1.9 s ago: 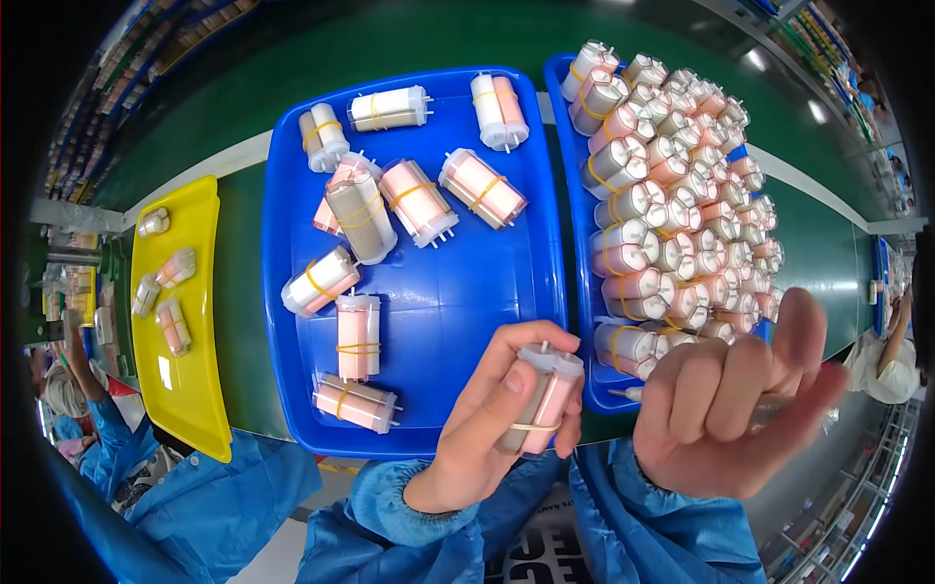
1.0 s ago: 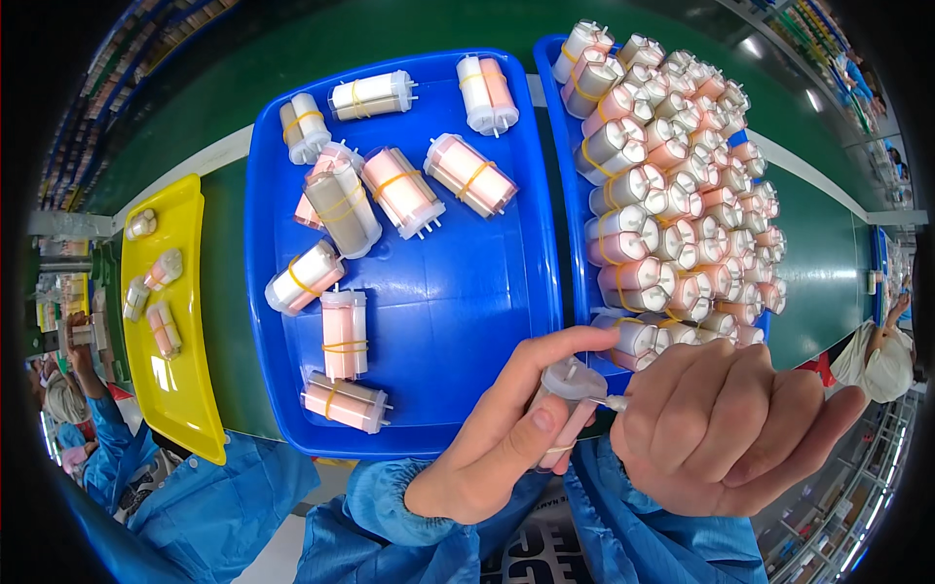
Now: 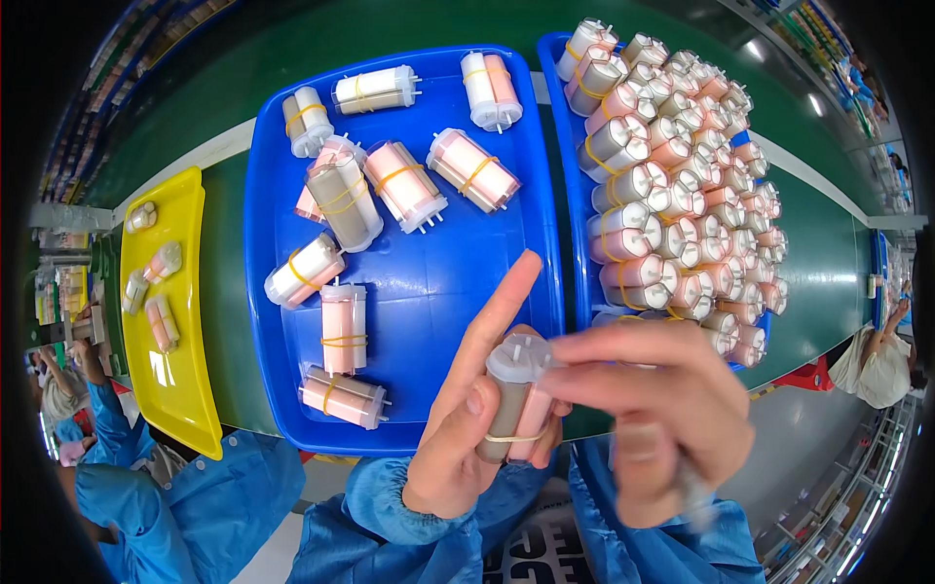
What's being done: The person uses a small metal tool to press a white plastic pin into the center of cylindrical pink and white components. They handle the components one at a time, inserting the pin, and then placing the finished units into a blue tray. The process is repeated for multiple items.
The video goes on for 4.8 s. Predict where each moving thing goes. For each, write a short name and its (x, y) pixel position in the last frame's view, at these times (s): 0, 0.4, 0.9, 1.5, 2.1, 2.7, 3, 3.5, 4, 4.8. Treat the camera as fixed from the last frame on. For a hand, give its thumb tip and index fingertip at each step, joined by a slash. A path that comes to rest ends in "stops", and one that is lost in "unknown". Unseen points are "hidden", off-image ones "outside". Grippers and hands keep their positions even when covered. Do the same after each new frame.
rubber-banded bundle of pink, white and grey cylinders: (517, 400) (510, 401) (507, 391) (462, 392) (478, 413) (511, 380) (492, 355) (494, 350) (501, 369) (525, 464)
small metal tool with wrapped handle: (692, 493) (589, 481) (589, 462) (536, 492) (603, 475) (614, 484) (642, 470) (662, 486) (583, 450) (657, 456)
left hand: (466, 382)/(519, 277) (465, 370)/(503, 288) (462, 350)/(469, 283) (386, 377)/(445, 297) (346, 398)/(451, 293) (558, 427)/(487, 312) (494, 380)/(491, 290) (437, 333)/(526, 290) (433, 357)/(527, 319) (523, 526)/(489, 393)
right hand: (656, 444)/(588, 385) (537, 397)/(532, 348) (528, 379)/(528, 347) (482, 447)/(466, 355) (497, 464)/(495, 355) (532, 442)/(537, 364) (548, 453)/(581, 346) (563, 467)/(561, 425) (511, 440)/(521, 332) (547, 512)/(559, 382)

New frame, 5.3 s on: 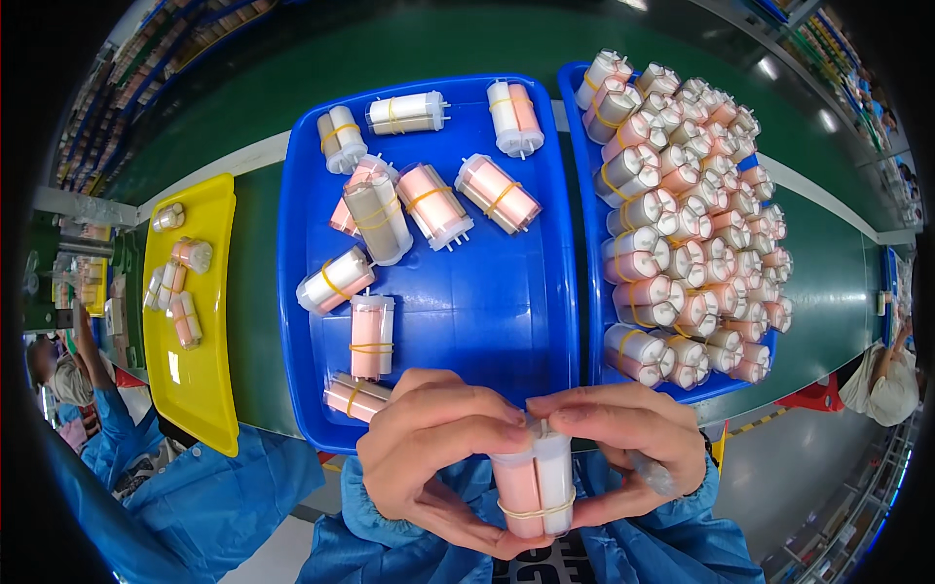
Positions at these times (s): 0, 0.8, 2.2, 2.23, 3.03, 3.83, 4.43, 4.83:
rubber-banded bundle of pink, white and grey cylinders: (533, 479) (533, 476) (509, 400) (505, 401) (468, 411) (502, 401) (590, 499) (790, 367)
small metal tool with wrapped handle: (653, 473) (642, 472) (582, 436) (579, 433) (564, 412) (607, 417) (629, 509) (806, 396)
left hand: (548, 517)/(513, 429) (551, 515)/(510, 422) (511, 445)/(488, 356) (507, 445)/(486, 356) (506, 436)/(440, 316) outside/(388, 475) (355, 528)/(419, 480) (429, 511)/(464, 470)
right hand: (562, 518)/(554, 411) (563, 519)/(551, 405) (509, 449)/(520, 332) (508, 451)/(518, 333) (516, 426)/(503, 351) (512, 438)/(521, 357) (602, 526)/(602, 473) (775, 389)/(803, 355)

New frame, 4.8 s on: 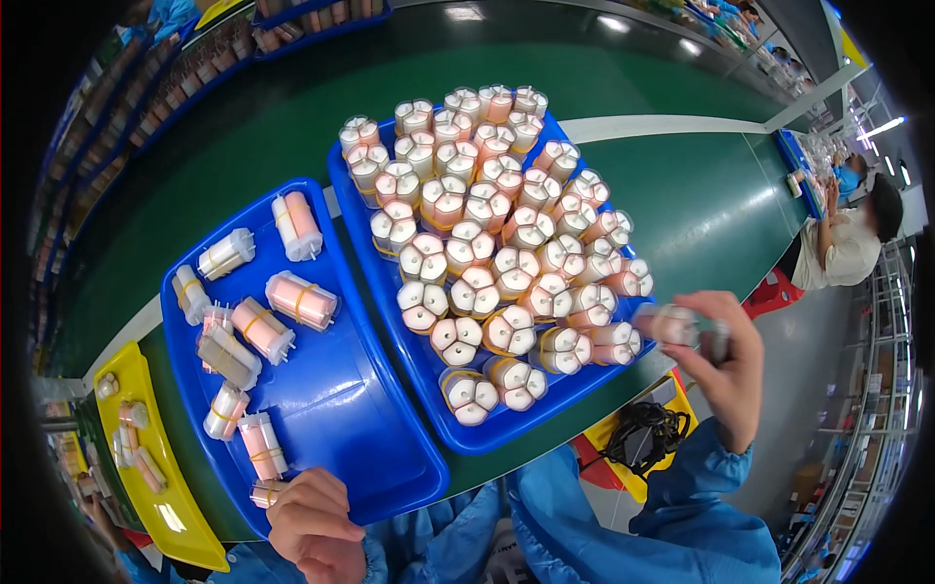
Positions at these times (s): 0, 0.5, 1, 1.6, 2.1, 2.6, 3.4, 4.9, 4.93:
rubber-banded bundle of pink, white and grey cylinders: (666, 326) (647, 316) stops
rubber-banded bundle of pink, white and grey cylinders: (263, 445) (263, 445) (263, 445) (263, 445) (322, 443) (333, 477) (266, 470) (246, 498) (246, 498)
small metal tool with wrapped handle: (710, 340) (677, 330) (678, 336) (719, 446) (458, 496) (386, 441) (396, 506) (370, 528) (369, 529)
left hand: (305, 566)/(346, 533) (323, 557)/(344, 521) (322, 553)/(343, 521) (293, 463)/(233, 421) (353, 463)/(286, 417) (386, 501)/(307, 442) (226, 489)/(261, 405) (201, 528)/(225, 444) (201, 529)/(224, 445)
right hand: (668, 350)/(686, 302) (619, 361)/(676, 270) (616, 354)/(680, 272) (702, 432)/(708, 365) (405, 499)/(384, 460) (355, 484)/(326, 417) (381, 514)/(351, 482) (367, 546)/(358, 529) (367, 546)/(358, 529)

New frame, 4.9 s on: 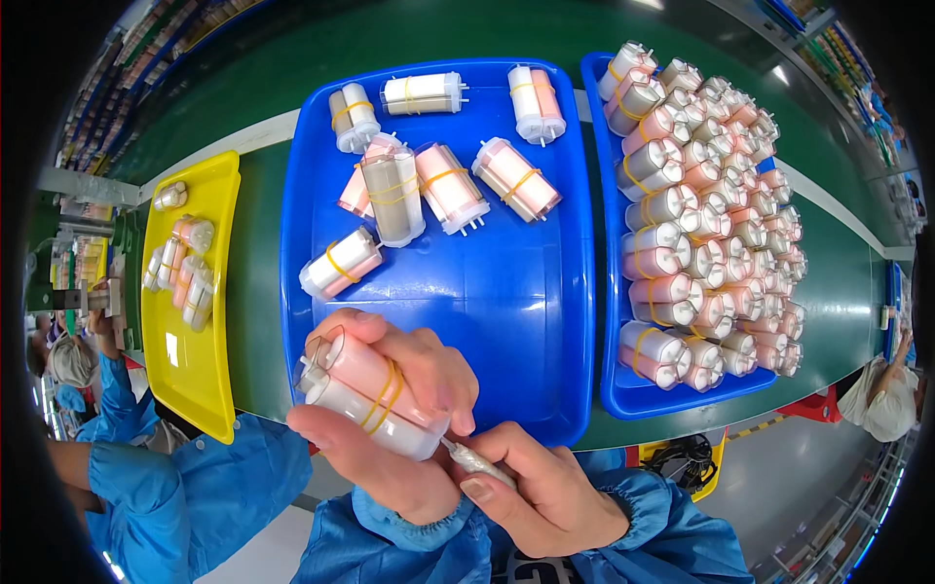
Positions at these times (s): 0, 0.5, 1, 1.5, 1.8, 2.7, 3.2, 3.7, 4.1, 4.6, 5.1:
rubber-banded bundle of pink, white and grey cylinders: (374, 394) (376, 388) (376, 384) (368, 399) (370, 391) (391, 404) (467, 399) (484, 404) (488, 374) (486, 421) (509, 392)
small metal tool with wrapped handle: (481, 466) (476, 461) (475, 456) (477, 457) (474, 456) (492, 476) (538, 448) (556, 437) (564, 400) (556, 392) (573, 395)
left hand: (267, 422)/(373, 306) (271, 409)/(371, 296) (278, 390)/(379, 294) (254, 429)/(349, 319) (271, 412)/(366, 298) (274, 398)/(423, 351) (367, 349)/(481, 337) (406, 346)/(506, 342) (535, 419)/(467, 310) (545, 454)/(495, 469) (451, 427)/(440, 285)
right hand: (469, 486)/(463, 462) (467, 481)/(462, 462) (463, 478)/(462, 454) (468, 486)/(464, 458) (464, 481)/(459, 456) (477, 508)/(484, 485) (475, 461)/(490, 346) (495, 442)/(517, 344) (494, 428)/(524, 322) (516, 520)/(503, 330) (492, 467)/(527, 316)

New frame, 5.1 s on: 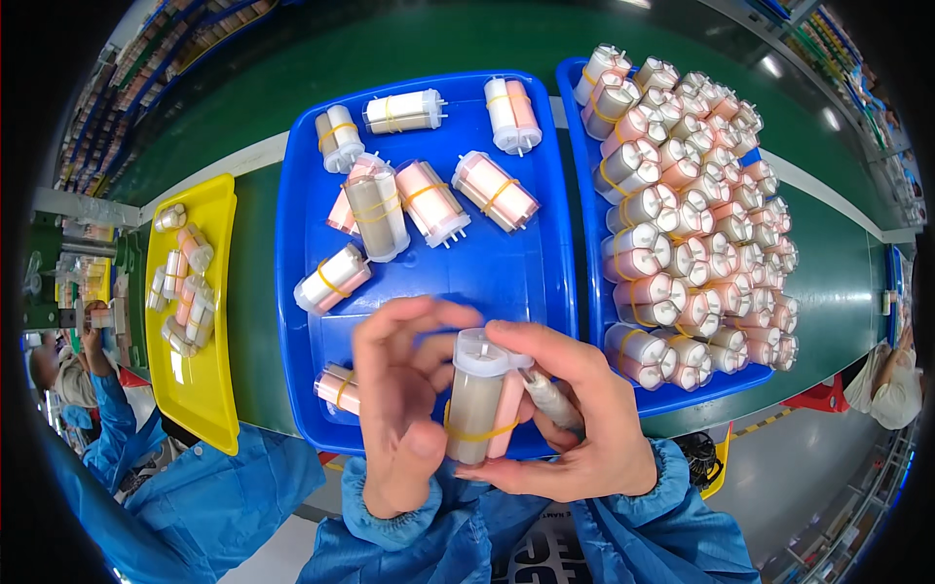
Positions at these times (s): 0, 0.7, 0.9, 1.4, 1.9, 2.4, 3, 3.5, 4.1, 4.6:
rubber-banded bundle of pink, white and grey cylinders: (485, 397) (488, 370) (488, 360) (426, 406) (382, 425) (378, 399) (365, 407) (364, 423) (398, 400) (436, 415)
small metal tool with wrapped handle: (551, 399) (595, 369) (623, 388) (523, 493) (538, 460) (484, 451) (465, 456) (457, 455) (556, 486) (515, 418)
left hand: (426, 430)/(420, 297) (457, 380)/(476, 295) (469, 386)/(459, 296) (342, 438)/(413, 347) (256, 448)/(365, 387) (316, 422)/(379, 309) (259, 438)/(335, 325) (282, 458)/(333, 351) (302, 336)/(425, 310) (386, 389)/(471, 352)
right hand: (477, 470)/(499, 323) (587, 415)/(575, 414) (619, 430)/(595, 440) (514, 531)/(532, 480) (511, 483)/(487, 413) (464, 470)/(461, 436) (451, 475)/(448, 447) (449, 471)/(448, 466) (474, 527)/(490, 460) (457, 464)/(454, 358)

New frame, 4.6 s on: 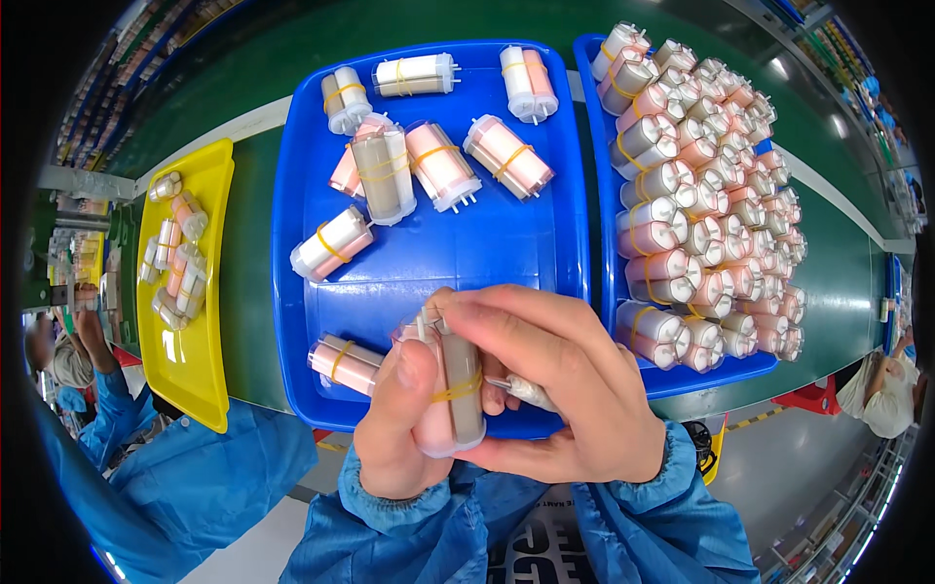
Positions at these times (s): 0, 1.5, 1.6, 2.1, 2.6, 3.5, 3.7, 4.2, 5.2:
rubber-banded bundle of pink, white and grey cylinders: (443, 385) (465, 337) (461, 338) (487, 369) (470, 367) (547, 395) (539, 412) (517, 471) (755, 377)
small metal tool with wrapped handle: (527, 391) (565, 382) (553, 379) (580, 396) (545, 396) (588, 353) (580, 374) (525, 445) (785, 400)
left hand: (393, 352)/(481, 319) (367, 311)/(466, 280) (364, 309)/(466, 280) (474, 348)/(517, 307) (394, 289)/(488, 260) (482, 372)/(547, 287) (483, 374)/(545, 289) (457, 343)/(546, 322) (478, 348)/(549, 345)
right hand: (461, 441)/(467, 322) (462, 427)/(507, 282) (468, 406)/(499, 283) (480, 410)/(513, 317) (476, 411)/(496, 305) (554, 534)/(527, 310) (511, 529)/(513, 324) (517, 494)/(546, 420) (737, 405)/(780, 368)

